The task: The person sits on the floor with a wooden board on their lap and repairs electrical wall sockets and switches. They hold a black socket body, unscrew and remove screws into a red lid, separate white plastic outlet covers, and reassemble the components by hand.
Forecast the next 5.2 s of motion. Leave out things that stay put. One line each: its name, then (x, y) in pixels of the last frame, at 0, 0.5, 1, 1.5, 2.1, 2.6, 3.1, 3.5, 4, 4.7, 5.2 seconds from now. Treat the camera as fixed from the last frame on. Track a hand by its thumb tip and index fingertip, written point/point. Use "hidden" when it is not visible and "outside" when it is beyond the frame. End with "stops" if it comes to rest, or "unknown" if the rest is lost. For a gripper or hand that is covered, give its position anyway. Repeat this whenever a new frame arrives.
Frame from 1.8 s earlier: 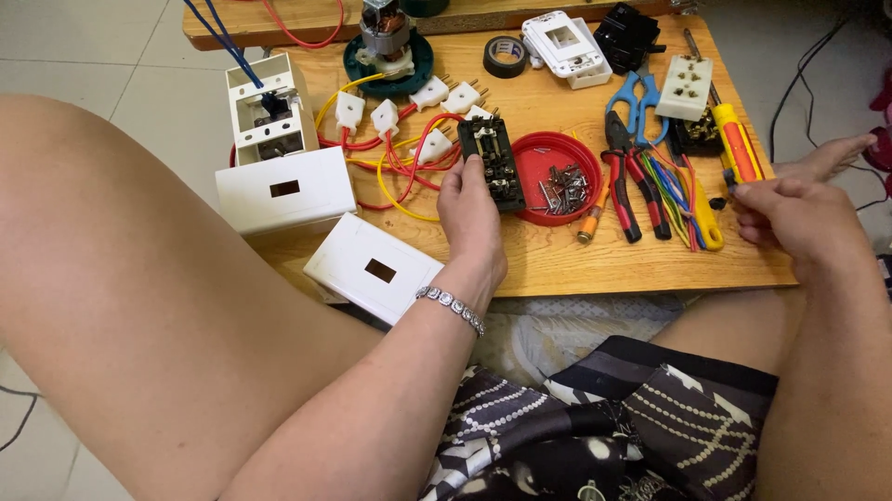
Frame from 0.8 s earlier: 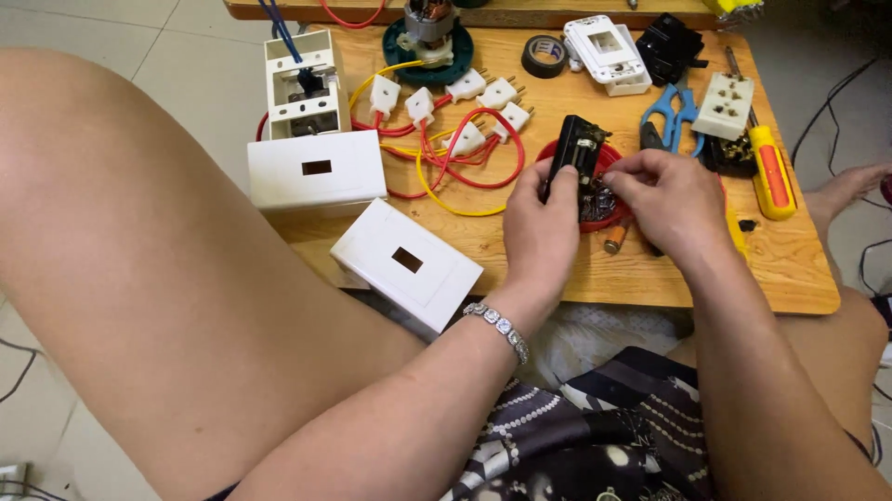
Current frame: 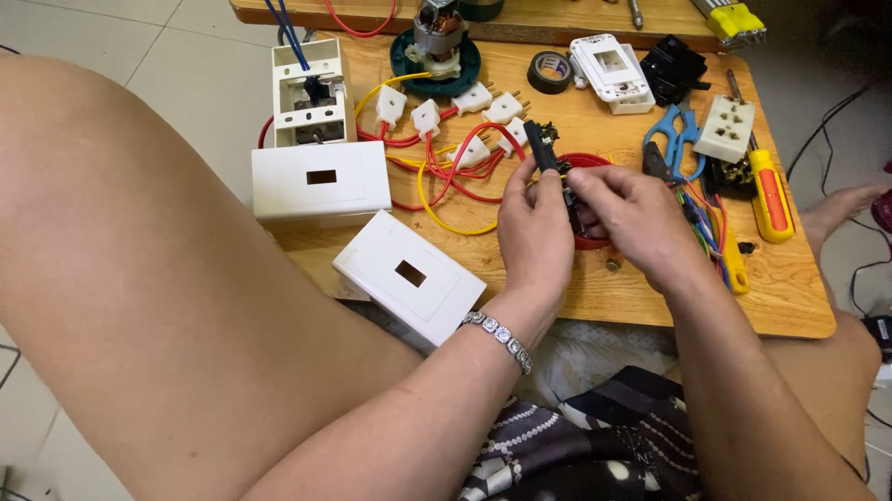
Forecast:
black socket body with silver contacts: (552, 173) (557, 153) (547, 159) (520, 153) (521, 151) (515, 158) (498, 162) stops
red and black pliers: (655, 161) (655, 161) (655, 161) (655, 161) (655, 161) (655, 161) (675, 198) (696, 191) (676, 179) (649, 167) (649, 167)
left hand: (555, 174)/(538, 162) (557, 166)/(546, 156) (532, 149)/(530, 147) (494, 141)/(504, 140) (499, 143)/(516, 136) (493, 149)/(501, 145) (470, 159)/(495, 157) stops
right hand: (577, 176)/(576, 183) (553, 199)/(577, 161) (543, 199)/(578, 155) (600, 180)/(614, 147) (667, 183)/(667, 166) (673, 204)/(668, 197) (640, 223)/(666, 237) (685, 197)/(684, 209) (673, 175)/(667, 186) (604, 216)/(622, 194) (651, 194)/(647, 183)

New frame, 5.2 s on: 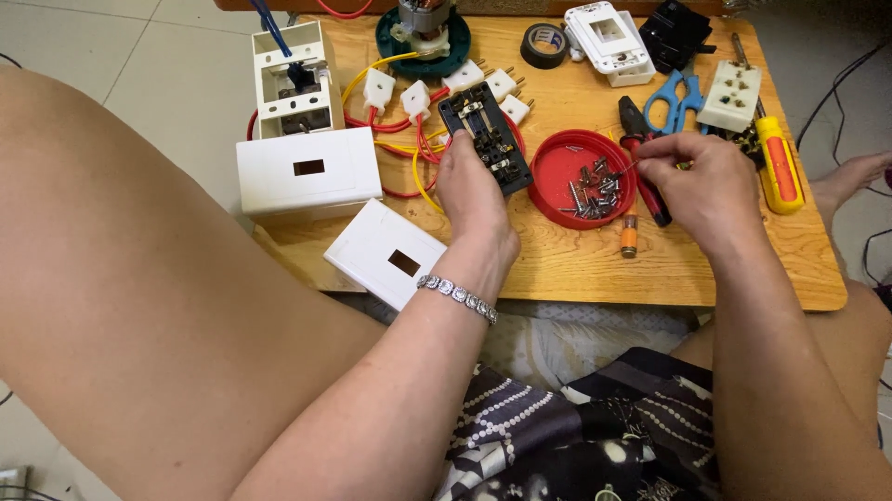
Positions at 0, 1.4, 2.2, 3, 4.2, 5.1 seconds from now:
black socket body with silver contacts: (485, 139) (488, 143) (487, 143) (474, 135) (481, 116) (507, 95)
red lid holding screws: (581, 178) (581, 178) (581, 178) (579, 183) (557, 180) (557, 180)
white faceplate frame: (606, 36) (606, 36) (606, 36) (606, 36) (606, 36) (564, 44)
left hand: (455, 137)/(485, 137) (457, 142)/(489, 140) (456, 141)/(485, 138) (451, 127)/(469, 131) (458, 116)/(480, 120) (499, 84)/(504, 91)
right hand: (647, 168)/(643, 157) (620, 157)/(623, 194) (615, 154)/(614, 194) (588, 170)/(610, 147) (612, 118)/(621, 144) (547, 73)/(600, 60)

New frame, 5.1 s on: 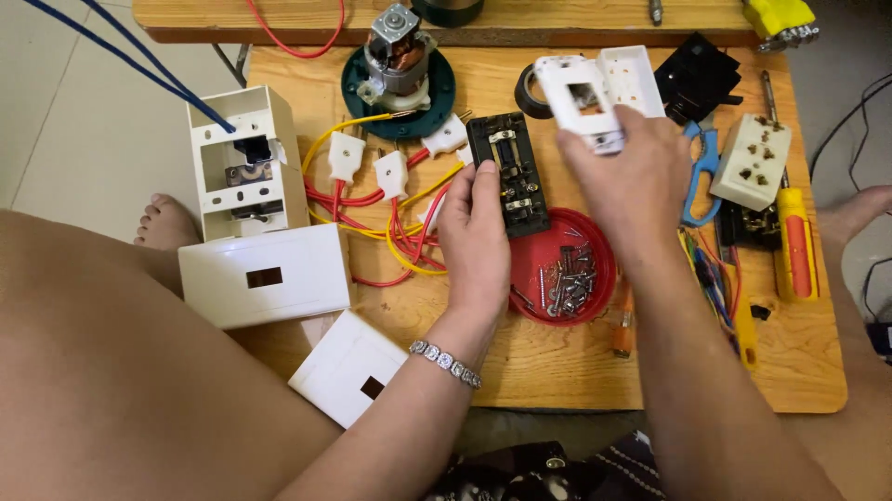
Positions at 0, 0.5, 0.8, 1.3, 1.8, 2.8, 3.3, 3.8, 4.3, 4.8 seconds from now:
white faceplate frame: (578, 102) (548, 117) stops
white socket cover: (631, 84) (633, 87) (618, 80) (611, 109) stops
black plastic back plate: (697, 78) (697, 78) (697, 78) (699, 76) (660, 70) (658, 78) stops
cream socket cover with scorched holes: (751, 163) (751, 163) (751, 163) (751, 163) (751, 163) (767, 125) (688, 128) stops
black socket body with brass contacts: (751, 224) (751, 224) (751, 224) (751, 224) (751, 224) (747, 204) (745, 195) (770, 162) (654, 153) (638, 190)
yellow and red screwdriver: (794, 234) (794, 234) (794, 234) (794, 234) (794, 234) (794, 234) (794, 234) (794, 234) (794, 234) (780, 196)
right hand: (556, 136)/(620, 115) (641, 123)/(648, 116) (630, 129)/(638, 118) (667, 108)/(682, 81) (657, 105)/(653, 87) (740, 159)/(810, 112) (739, 186)/(783, 193) (757, 157)/(795, 153) (618, 156)/(690, 118) (754, 190)/(793, 186)

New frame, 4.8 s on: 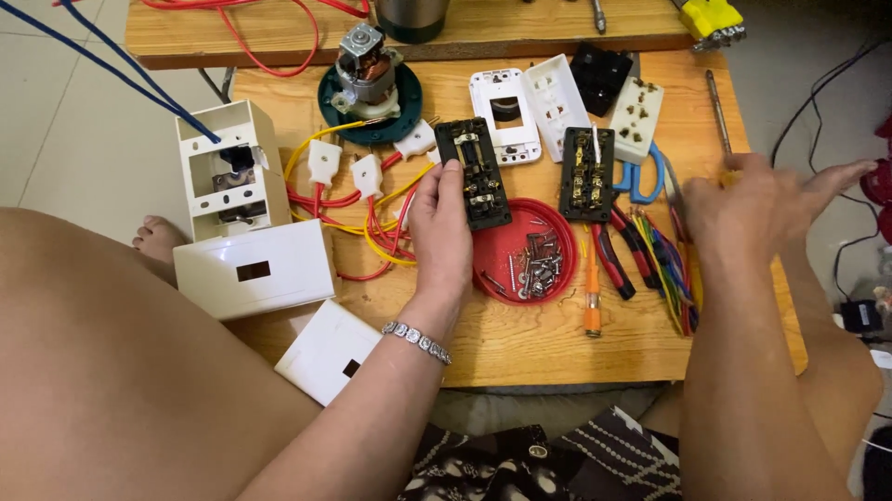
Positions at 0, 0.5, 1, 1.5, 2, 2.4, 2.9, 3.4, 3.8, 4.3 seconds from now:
black socket body with silver contacts: (472, 174) (478, 177) (472, 181) (437, 185) (415, 229) (445, 242) (456, 246) (456, 244) (437, 240) (441, 226)
black socket body with brass contacts: (587, 174) (587, 174) (587, 174) (587, 174) (597, 172) (581, 172) (561, 166) (550, 164) (551, 154) (600, 138)
yellow and red screwdriver: (730, 178) (695, 171) (711, 201) stops
left hand: (450, 169)/(470, 168) (457, 171)/(476, 171) (450, 176)/(472, 176) (401, 173)/(418, 173) (396, 217)/(404, 203) (433, 232)/(445, 223) (438, 233)/(447, 221) (438, 234)/(449, 221) (418, 230)/(444, 224) (425, 218)/(444, 211)
right hand: (706, 174)/(742, 169) (685, 182)/(717, 155) (694, 177)/(694, 170) (580, 227)/(642, 194) (607, 211)/(635, 175) (567, 202)/(617, 162) (553, 199)/(576, 164) (534, 191)/(595, 160) (563, 175)/(593, 164) (603, 169)/(635, 141)

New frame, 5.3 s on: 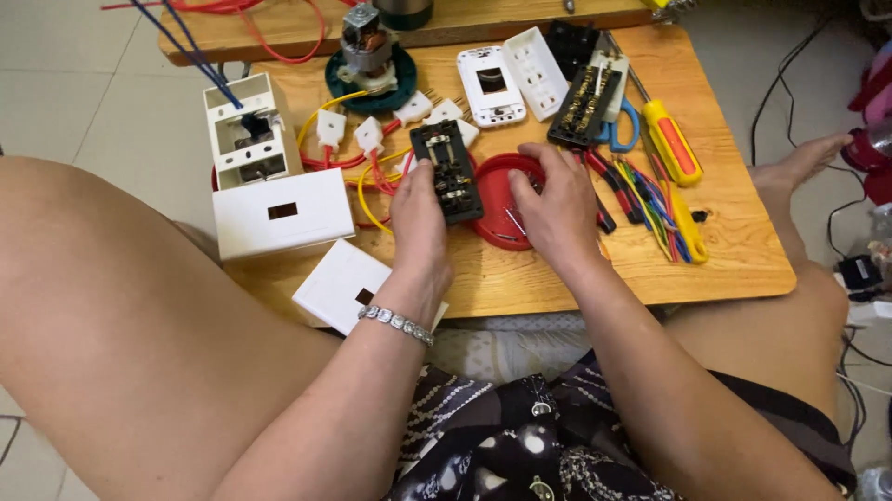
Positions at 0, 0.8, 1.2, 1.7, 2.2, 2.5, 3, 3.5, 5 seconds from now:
black socket body with silver contacts: (447, 171) (444, 169) (440, 169) (440, 165) (427, 148) (421, 146) (421, 150) (420, 148) (343, 92)
red lid holding screws: (513, 202) (519, 204) (515, 209) (584, 126) (551, 160) (526, 192) (519, 195) (519, 195) (520, 217)
left hand: (424, 162)/(437, 168) (419, 160)/(427, 164) (417, 158)/(423, 159) (424, 143)/(416, 152) (398, 145)/(430, 145) (391, 144)/(421, 140) (392, 145)/(423, 143) (392, 145)/(423, 143) (317, 100)/(342, 88)
right hand: (512, 177)/(520, 149) (523, 172)/(526, 154) (543, 180)/(528, 158) (628, 144)/(634, 127) (603, 167)/(598, 145) (572, 194)/(572, 181) (574, 206)/(543, 202) (558, 198)/(535, 199) (562, 203)/(565, 196)

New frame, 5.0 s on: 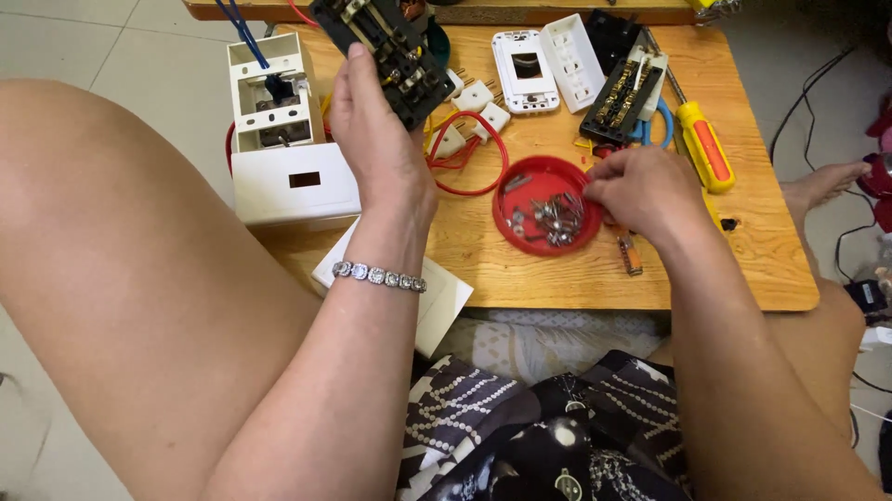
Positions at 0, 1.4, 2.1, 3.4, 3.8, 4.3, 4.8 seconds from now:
black socket body with silver contacts: (383, 49) (472, 128) (479, 138) (488, 137) (490, 136) (493, 141) (486, 137)
cream socket cover with scorched holes: (649, 78) (649, 78) (649, 78) (649, 78) (649, 67) (630, 80) (562, 111)
left hand: (355, 54)/(381, 45) (449, 114)/(464, 110) (459, 123)/(463, 131) (468, 126)/(483, 128) (473, 124)/(492, 126) (477, 131)/(479, 120) (475, 122)/(468, 113)
right hand: (594, 193)/(596, 186) (646, 202)/(647, 199) (588, 160)/(579, 143) (610, 74)/(671, 77) (637, 85)/(693, 94) (625, 115)/(664, 99) (556, 158)/(591, 134)

